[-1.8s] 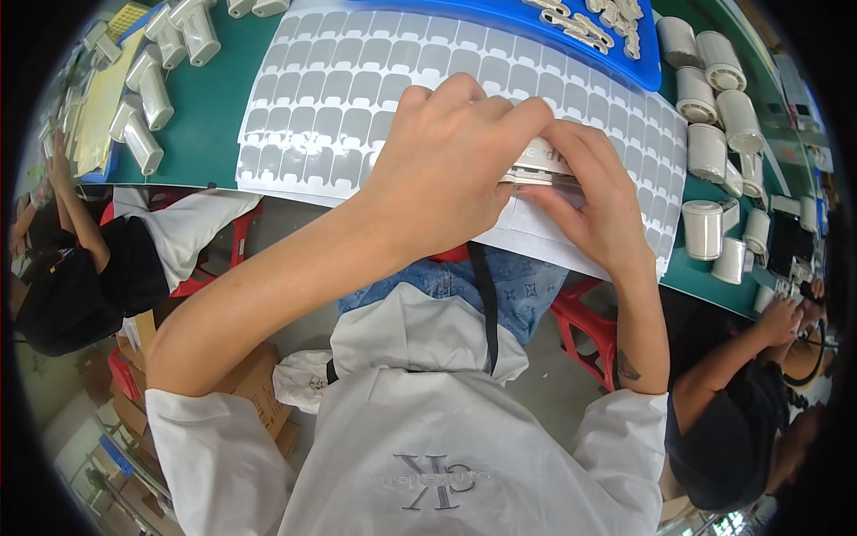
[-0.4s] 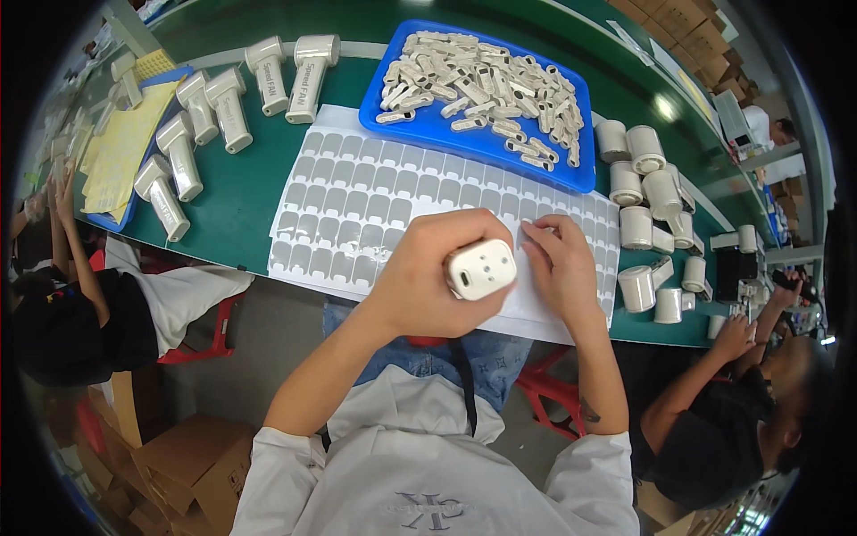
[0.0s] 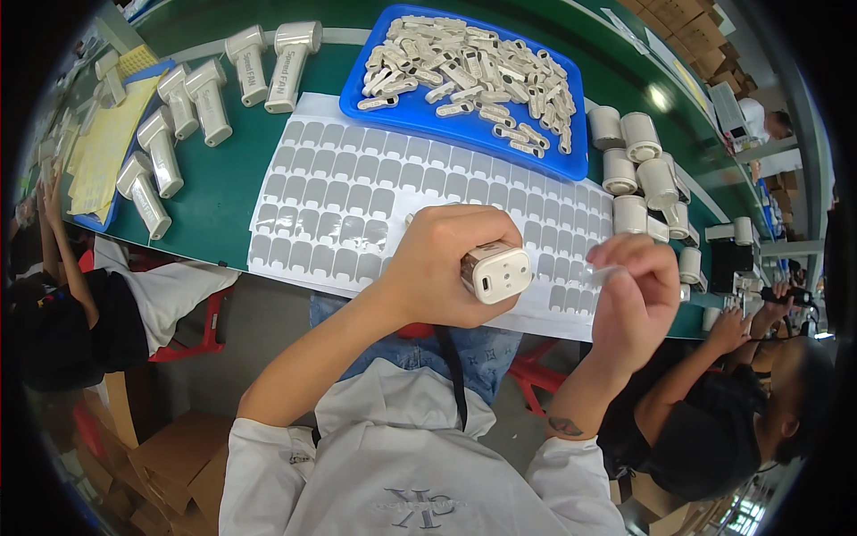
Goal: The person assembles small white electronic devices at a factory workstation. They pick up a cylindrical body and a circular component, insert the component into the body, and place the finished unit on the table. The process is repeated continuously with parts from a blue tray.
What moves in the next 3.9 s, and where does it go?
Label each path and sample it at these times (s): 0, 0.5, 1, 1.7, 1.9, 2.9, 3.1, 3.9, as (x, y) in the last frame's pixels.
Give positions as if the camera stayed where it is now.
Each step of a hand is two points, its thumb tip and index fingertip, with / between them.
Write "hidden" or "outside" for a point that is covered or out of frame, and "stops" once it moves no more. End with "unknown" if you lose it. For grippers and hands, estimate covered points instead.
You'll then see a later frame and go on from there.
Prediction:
white handheld fan: (494, 272) (494, 280) (495, 279) (496, 279) (496, 279) (497, 278) (500, 275) (225, 79)
gray sticker: (601, 275) (514, 295) (513, 294) (514, 291) (514, 291) (514, 286) (515, 280) (230, 77)
left hand: (516, 286)/(507, 261) (510, 295)/(503, 263) (508, 295)/(507, 261) (515, 293)/(507, 260) (512, 294)/(505, 261) (512, 293)/(507, 260) (510, 293)/(509, 260) (233, 92)/(246, 55)
right hand: (584, 276)/(612, 250) (515, 304)/(566, 237) (515, 301)/(564, 238) (521, 297)/(568, 233) (520, 302)/(567, 235) (515, 299)/(560, 237) (515, 285)/(543, 233) (568, 281)/(565, 261)

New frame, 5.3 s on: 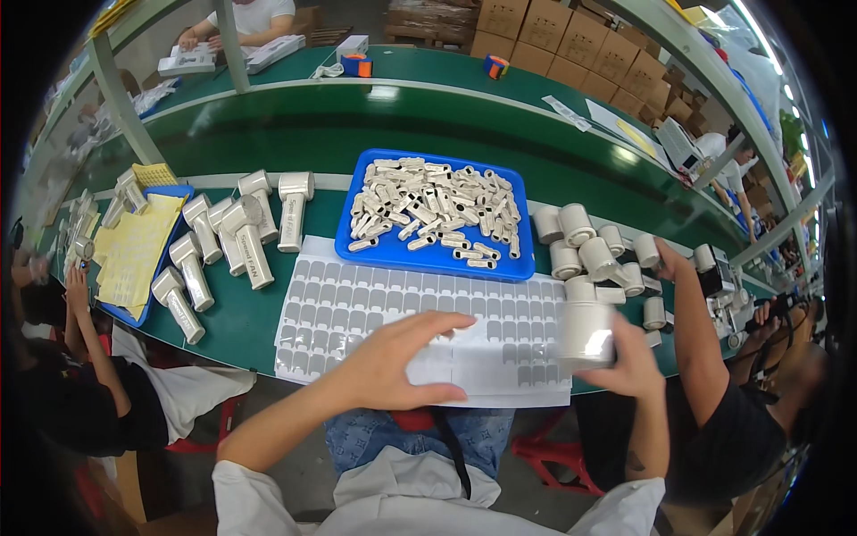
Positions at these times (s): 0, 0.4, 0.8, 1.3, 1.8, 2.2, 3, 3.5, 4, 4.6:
white handheld fan: (587, 332) (451, 324) (443, 326) (450, 327) (450, 330) (473, 340) (458, 337) (393, 314) (406, 318) (460, 364)
gray sticker: hidden hidden hidden hidden hidden hidden hidden (495, 330) (491, 331) (475, 370)
small white plastic insert: hidden hidden (488, 240) (460, 323) (456, 328) (482, 337) hidden hidden hidden hidden
left hand: (451, 390)/(464, 318) (440, 352)/(434, 293) (431, 353)/(427, 294) (444, 344)/(451, 310) (451, 342)/(455, 321) (455, 355)/(457, 339) (444, 364)/(444, 318) (405, 311)/(400, 290) (440, 327)/(437, 305) (472, 371)/(469, 345)
right hand: (577, 366)/(585, 325) (494, 257)/(493, 247) (489, 246)/(483, 233) (469, 334)/(466, 316) (478, 336)/(471, 323) (477, 351)/(473, 325) (512, 335)/(512, 303) (496, 334)/(493, 323) (497, 339)/(501, 329) (481, 376)/(500, 333)

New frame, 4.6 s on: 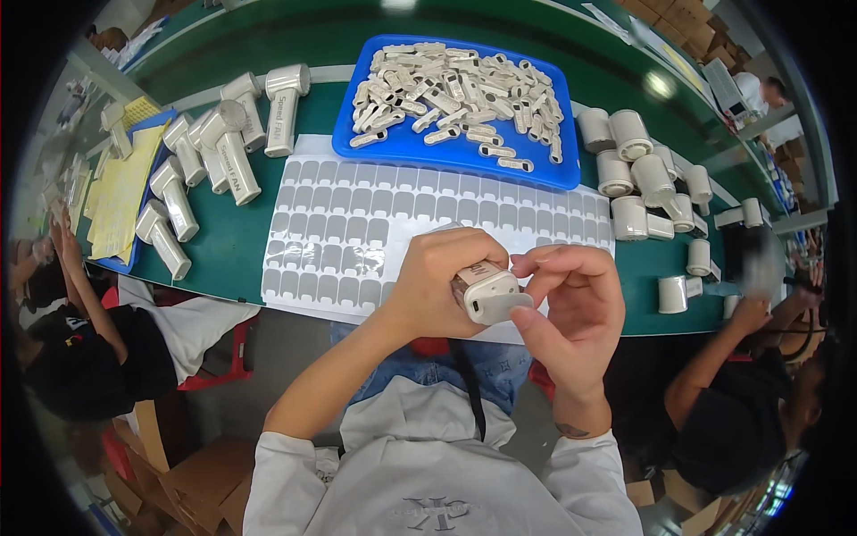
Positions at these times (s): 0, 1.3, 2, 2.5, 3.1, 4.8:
white handheld fan: (485, 291) (483, 287) (487, 280) (437, 46) (378, 10) (303, 16)
gray sticker: (506, 307) (503, 299) (500, 284) (441, 12) hidden hidden
left hand: (499, 300)/(497, 268) (508, 298)/(499, 269) (491, 300)/(496, 266) (446, 53)/(449, 20) (412, 20)/(398, 11) (395, 249)/(400, 191)
right hand: (512, 315)/(544, 258) (505, 308)/(528, 258) (517, 290)/(510, 247) (559, 296)/(557, 276) (634, 293)/(638, 278) (528, 164)/(527, 156)

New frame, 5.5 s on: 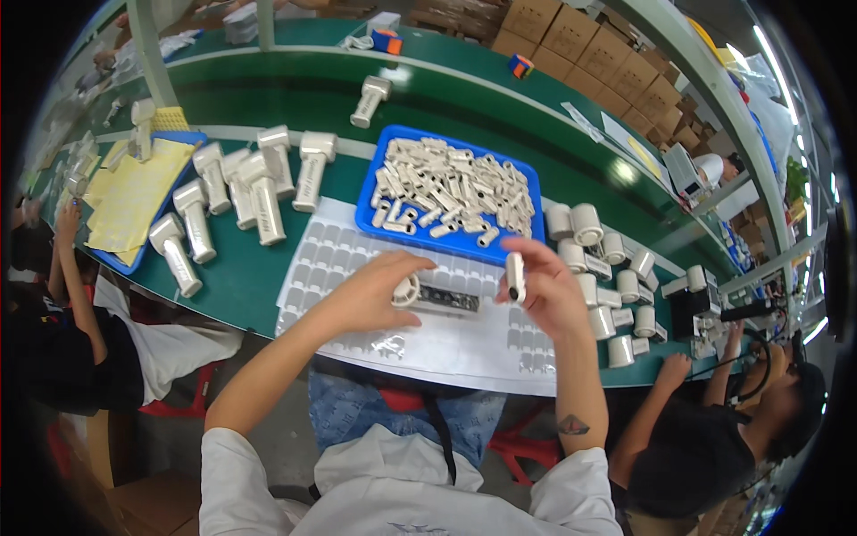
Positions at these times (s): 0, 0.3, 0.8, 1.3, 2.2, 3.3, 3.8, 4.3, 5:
white handheld fan: (431, 296) (430, 291) (430, 291) (438, 297) (426, 294) (448, 320) (364, 261) (384, 315) (425, 330)
small white plastic insert: (516, 276) (476, 343) (458, 313) (446, 293) (437, 291) hidden hidden hidden hidden
left hand: (415, 319)/(431, 267) (456, 378)/(477, 325) (467, 466)/(493, 439) (424, 312)/(438, 280) (420, 308)/(430, 286) (429, 331)/(432, 297) (373, 271)/(363, 242) (328, 308)/(392, 284) (455, 338)/(444, 320)
right hand: (517, 283)/(505, 249) (488, 351)/(490, 330) (513, 440)/(491, 413) (453, 305)/(452, 287) (449, 305)/(448, 291) (451, 326)/(455, 292) (502, 310)/(502, 288) (495, 297)/(496, 286) (517, 345)/(527, 328)

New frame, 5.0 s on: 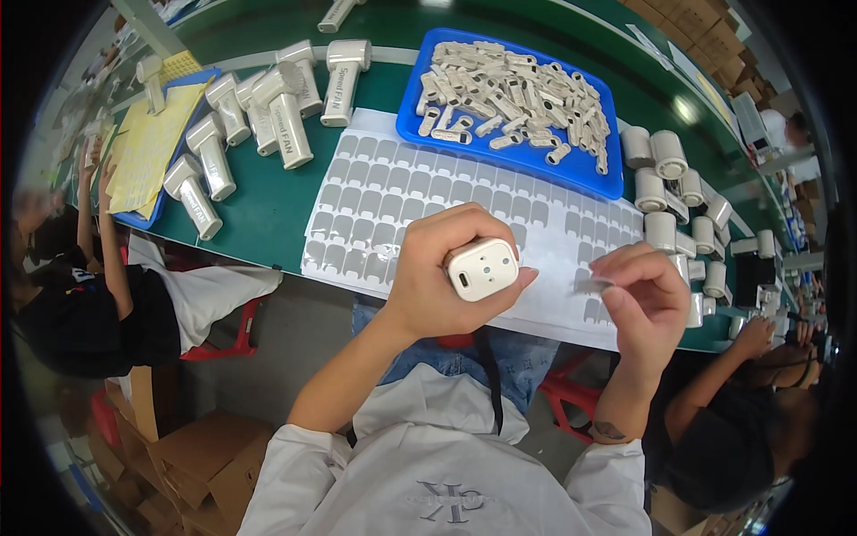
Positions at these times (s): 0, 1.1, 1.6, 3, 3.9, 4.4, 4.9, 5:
white handheld fan: (481, 268) (513, 284) (513, 284) (533, 49) (462, 12) stops
white handheld fan: hidden hidden hidden (698, 150) (704, 162) (617, 99) (491, 234) (503, 234)
gray sticker: (592, 284) (529, 290) (527, 289) (570, 40) hidden hidden hidden hidden
small white plastic insert: hidden hidden hidden hidden hidden (529, 145) (561, 170) (583, 199)
left hand: (518, 278)/(506, 255) (531, 300)/(529, 266) (529, 297)/(527, 266) (563, 71)/(581, 41) (652, 189)/(661, 157) (518, 94)/(514, 44) (436, 223)/(439, 197) (443, 223)/(441, 196)
right hand: (594, 294)/(608, 273) (533, 300)/(564, 217) (533, 298)/(558, 216) (614, 308)/(622, 287) (658, 300)/(663, 280) (537, 157)/(525, 146) (562, 180)/(562, 161) (576, 210)/(575, 185)

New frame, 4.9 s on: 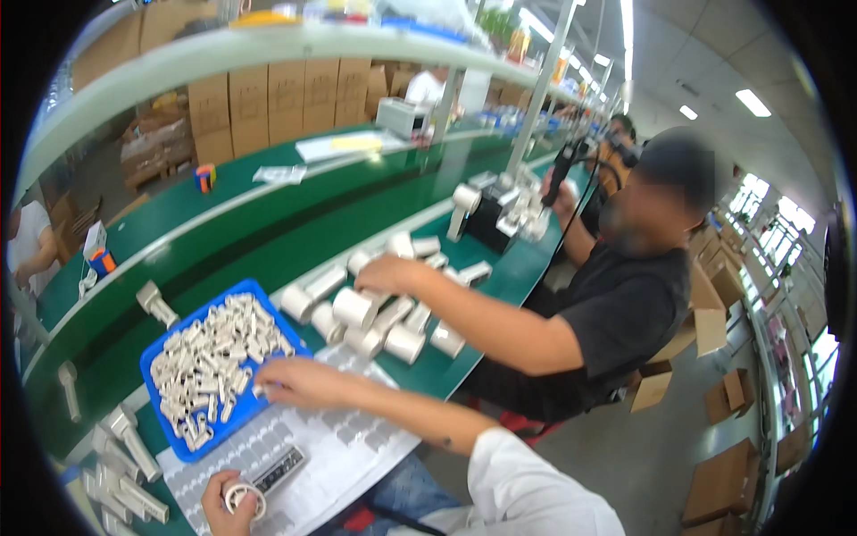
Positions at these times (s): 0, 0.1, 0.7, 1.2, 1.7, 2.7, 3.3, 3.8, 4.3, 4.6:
white handheld fan: (262, 485) (263, 483) (235, 491) (243, 493) (247, 497) (269, 507) (268, 503) (240, 506) outside outside
small white plastic insert: (265, 390) (290, 396) outside (280, 453) (291, 454) hidden hidden hidden hidden hidden
left hand: (249, 493)/(237, 475) (251, 491)/(236, 474) (277, 488)/(240, 457) (287, 480)/(268, 455) (287, 472)/(270, 458) (303, 499)/(281, 486) (305, 485)/(278, 468) (273, 492)/(237, 471) (240, 506)/(221, 491) (238, 493)/(225, 483)
right hand: (271, 396)/(260, 383) (293, 409)/(278, 393) outside (296, 456)/(275, 447) (299, 453)/(287, 449) (313, 489)/(280, 467) (315, 484)/(283, 463) (307, 437)/(286, 420) (325, 411)/(321, 405) (330, 410)/(317, 404)

